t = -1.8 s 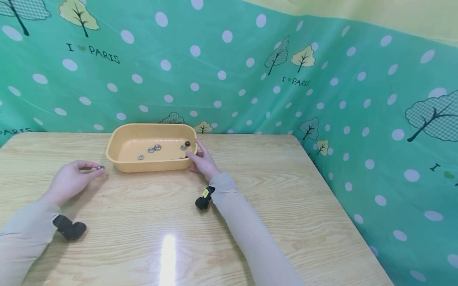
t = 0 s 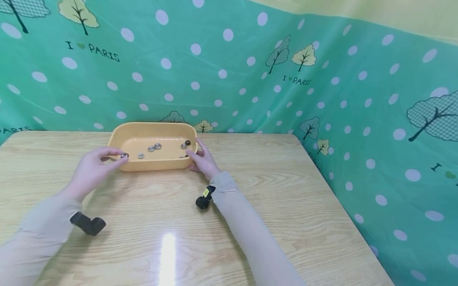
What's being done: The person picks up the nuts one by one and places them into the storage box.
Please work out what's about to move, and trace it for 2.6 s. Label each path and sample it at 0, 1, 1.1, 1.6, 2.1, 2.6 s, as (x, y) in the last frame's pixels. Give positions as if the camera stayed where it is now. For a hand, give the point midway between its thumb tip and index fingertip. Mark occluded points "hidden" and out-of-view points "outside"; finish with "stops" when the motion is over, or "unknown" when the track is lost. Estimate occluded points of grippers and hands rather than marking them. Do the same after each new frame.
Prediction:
small metal nut: (125, 156) (149, 147) (150, 146) (154, 145) (154, 145) hidden
left hand: (121, 156) (146, 148) (148, 148) (151, 147) (151, 147) (152, 142)

